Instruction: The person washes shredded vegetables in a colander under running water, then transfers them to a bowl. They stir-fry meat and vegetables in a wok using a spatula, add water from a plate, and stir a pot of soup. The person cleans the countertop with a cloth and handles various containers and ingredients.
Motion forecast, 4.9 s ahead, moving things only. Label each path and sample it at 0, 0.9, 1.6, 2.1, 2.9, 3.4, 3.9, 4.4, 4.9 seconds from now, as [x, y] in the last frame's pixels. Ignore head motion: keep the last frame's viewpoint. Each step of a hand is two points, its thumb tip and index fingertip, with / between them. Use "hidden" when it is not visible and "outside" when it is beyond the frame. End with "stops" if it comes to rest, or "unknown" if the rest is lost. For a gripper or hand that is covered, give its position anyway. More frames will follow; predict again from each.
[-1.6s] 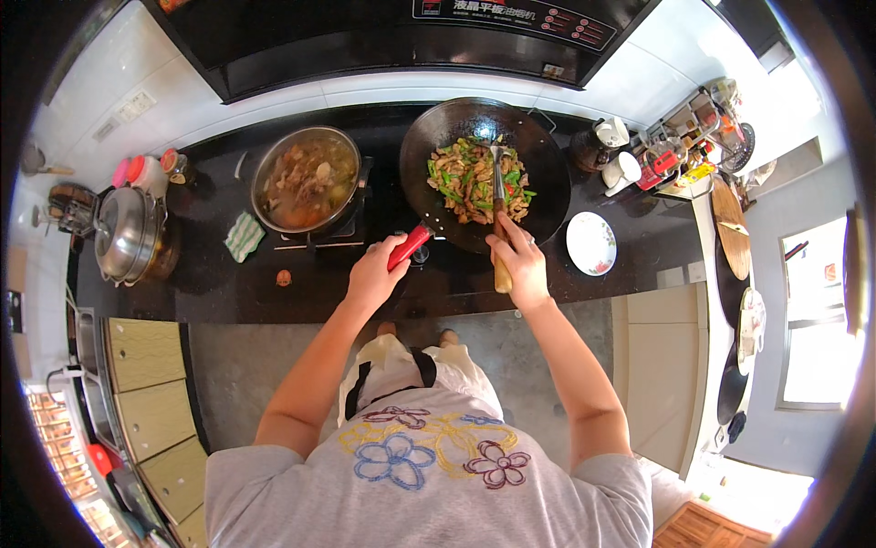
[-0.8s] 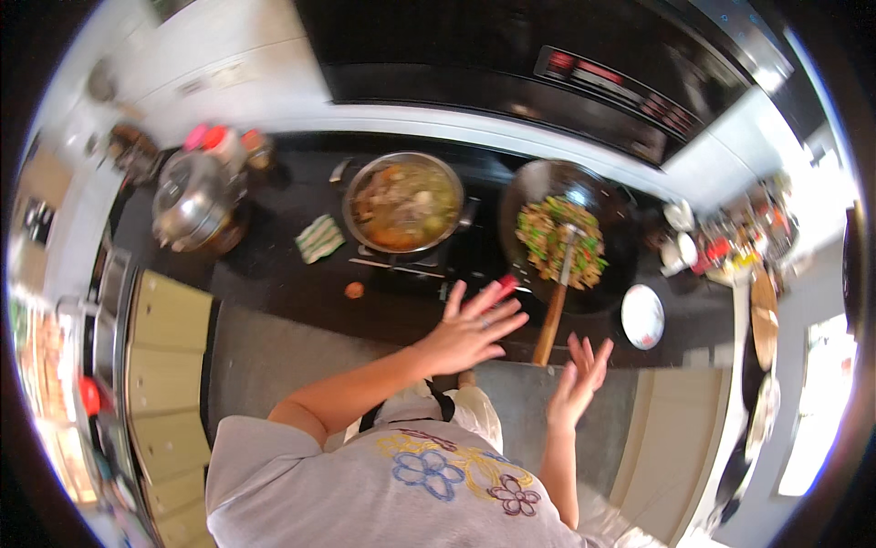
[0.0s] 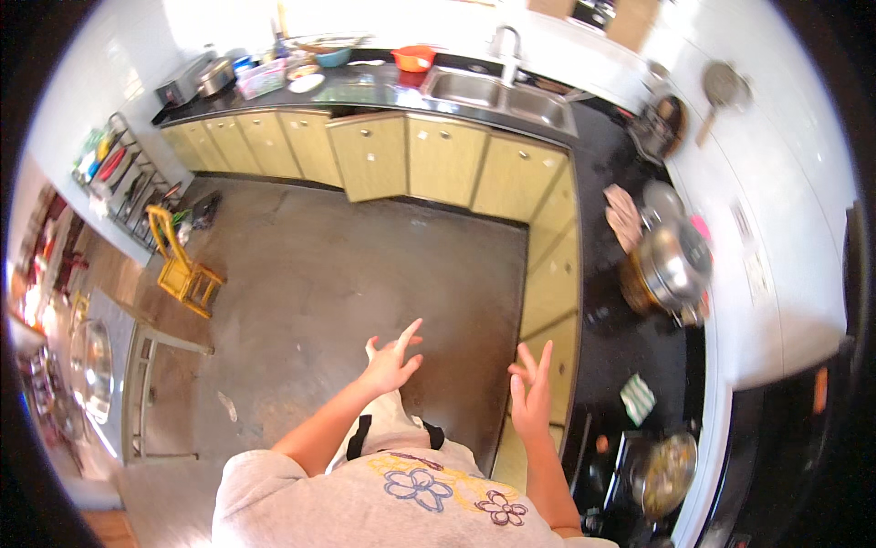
red plastic colander with handle: [413, 58] [413, 58] [412, 62] [412, 65] [412, 74] [422, 71] [441, 77] stops
white shallow bowl with garlic: [307, 82] [307, 82] [302, 87] [355, 88] [378, 80] stops
large bunch of shredded vegetables: hidden [389, 39] [396, 48] [400, 44] [407, 46] [416, 41] [445, 45] [459, 51] [463, 47]
left hand: [417, 363]/[417, 328] [358, 151]/[350, 150] [299, 111]/[289, 115] [339, 106]/[333, 106] [376, 82]/[373, 81] [417, 85]/[414, 91] [436, 84]/[424, 82] [445, 88]/[424, 80] [448, 82]/[427, 68]
right hand: [518, 375]/[553, 343] [401, 129]/[413, 118] [429, 79]/[434, 72] [414, 85]/[419, 90] [405, 88]/[410, 96] [415, 84]/[419, 87] [445, 73]/[453, 69] stops

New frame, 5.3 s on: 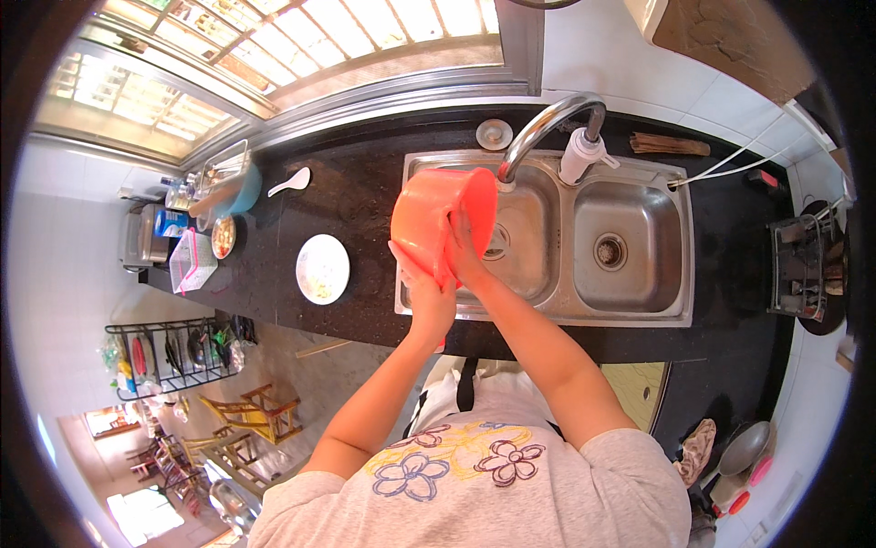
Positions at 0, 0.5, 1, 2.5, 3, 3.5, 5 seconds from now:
red plastic colander with handle: [443, 227] [443, 225] [450, 222] [513, 227] [523, 230] [525, 232] [519, 244]
large bunch of shredded vegetables: hidden hidden hidden [510, 235] [527, 248] [534, 234] [514, 255]
left hand: [445, 278]/[387, 246] [447, 277]/[391, 249] [451, 274]/[396, 243] [493, 264]/[492, 254] [497, 262]/[495, 242] [500, 262]/[490, 239] [489, 272]/[498, 264]
right hand: [440, 220]/[453, 192] [440, 223]/[437, 211] [445, 221]/[452, 197] [560, 203]/[553, 198] [499, 248]/[508, 236] [509, 258]/[497, 230] [521, 240]/[512, 226]

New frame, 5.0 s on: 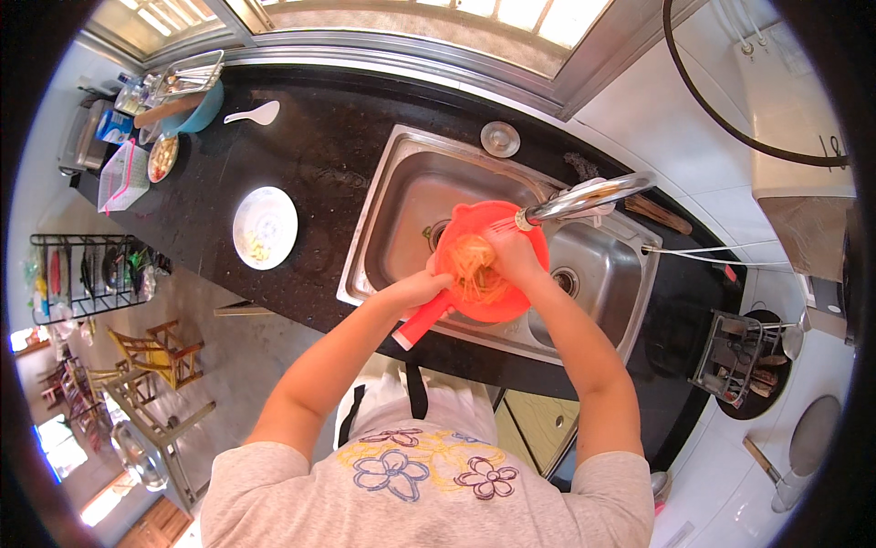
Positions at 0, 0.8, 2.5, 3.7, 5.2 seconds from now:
red plastic colander with handle: [490, 262] [489, 238] [478, 237] [477, 249] [457, 248]
large bunch of shredded vegetables: [476, 267] [475, 240] [467, 237] [476, 250] [452, 255]
left hand: [452, 282]/[460, 274] [455, 264]/[458, 254] [449, 266]/[457, 271] [444, 274]/[450, 273] [433, 280]/[442, 279]
right hand: [488, 254]/[483, 237] [472, 271]/[477, 255] [471, 274]/[462, 262] [524, 256]/[532, 240] [627, 223]/[612, 218]

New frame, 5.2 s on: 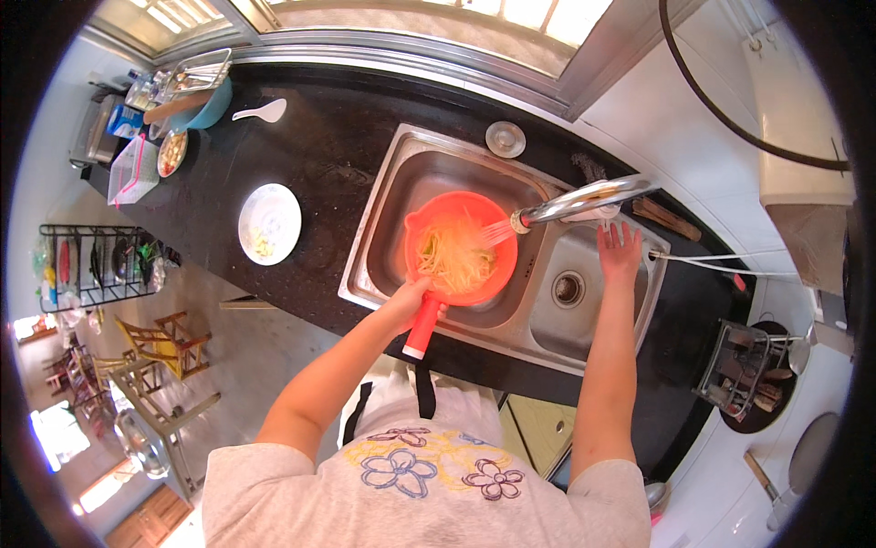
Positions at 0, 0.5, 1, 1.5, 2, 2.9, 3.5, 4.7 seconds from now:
red plastic colander with handle: [461, 248] [486, 250] [450, 247] [427, 246] [413, 236] [412, 226] [412, 221] [422, 218]
large bunch of shredded vegetables: [456, 255] [478, 254] [446, 248] [413, 244] [399, 231] [409, 215] hidden hidden
left hand: [436, 280]/[445, 279] [455, 283]/[462, 279] [428, 282]/[414, 264] [410, 275]/[397, 265] [397, 266]/[355, 241] [401, 259]/[347, 219] [399, 269]/[350, 210] [406, 279]/[366, 215]
right hand: [637, 229]/[622, 223] [640, 224]/[620, 215] [482, 262]/[499, 221] [411, 264]/[432, 214] [396, 247]/[421, 202] [395, 225]/[426, 184] [391, 223]/[426, 180] [377, 229]/[391, 198]

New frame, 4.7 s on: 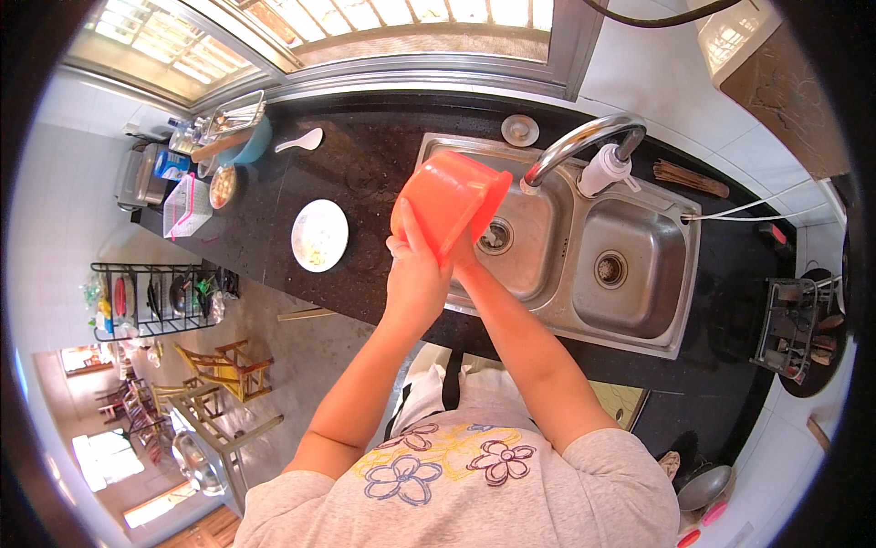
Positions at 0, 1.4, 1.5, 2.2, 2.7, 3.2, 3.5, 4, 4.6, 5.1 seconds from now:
red plastic colander with handle: [449, 207] [452, 209] [451, 209] [458, 213] [460, 215] [465, 220] [454, 232] [378, 220] [311, 212] [290, 215]
large bunch of shredded vegetables: hidden hidden hidden hidden hidden hidden [443, 222] [359, 220] [268, 206] [226, 198]
left hand: [439, 260]/[395, 205] [447, 258]/[400, 206] [448, 258]/[401, 207] [455, 260]/[409, 208] [458, 262]/[411, 210] [461, 265]/[413, 216] [433, 260]/[389, 230] [367, 252]/[338, 242] [301, 247]/[292, 240] [281, 247]/[284, 239]
right hand: [413, 225]/[422, 196] [420, 222]/[419, 205] [419, 223]/[419, 204] [429, 226]/[428, 204] [430, 229]/[434, 202] [433, 235]/[451, 198] [429, 238]/[460, 189] [361, 235]/[375, 191] [299, 210]/[297, 185] [263, 198]/[264, 173]

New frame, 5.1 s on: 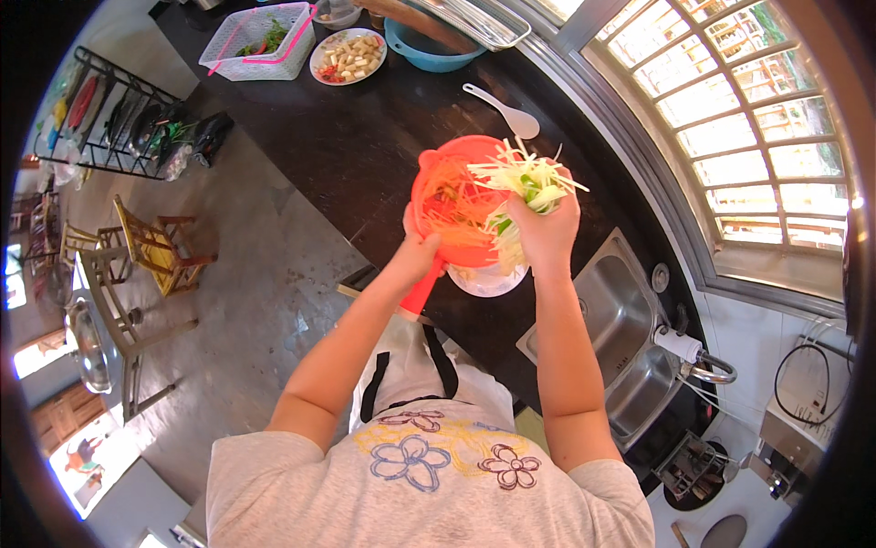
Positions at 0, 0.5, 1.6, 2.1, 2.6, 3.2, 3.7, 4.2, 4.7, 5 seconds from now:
red plastic colander with handle: [468, 201] [410, 178] [403, 186] [411, 187] [409, 189] [407, 191] [415, 197] [442, 197] [463, 201] [465, 205]
large bunch of shredded vegetables: [526, 189] [504, 238] [491, 261] stops
small bunch of shredded vegetables: [454, 210] [406, 184] [400, 192] [408, 196] [409, 196] [407, 199] [408, 202] [418, 212] [435, 221] [447, 207]
left hand: [436, 232]/[429, 214] [384, 216]/[380, 207] [381, 225]/[384, 219] [386, 225]/[392, 221] [389, 224]/[395, 222] [383, 227]/[391, 229] [390, 238]/[395, 229] [408, 238]/[413, 224] [429, 236]/[441, 239] [430, 243]/[441, 246]
right hand: [512, 196]/[534, 166] [496, 239]/[512, 219] [532, 258]/[535, 253] [509, 296]/[517, 294] [485, 280]/[500, 272] [474, 247]/[483, 228] [455, 209]/[445, 192] [438, 235]/[421, 200] [445, 244]/[435, 209] [464, 228]/[456, 193]

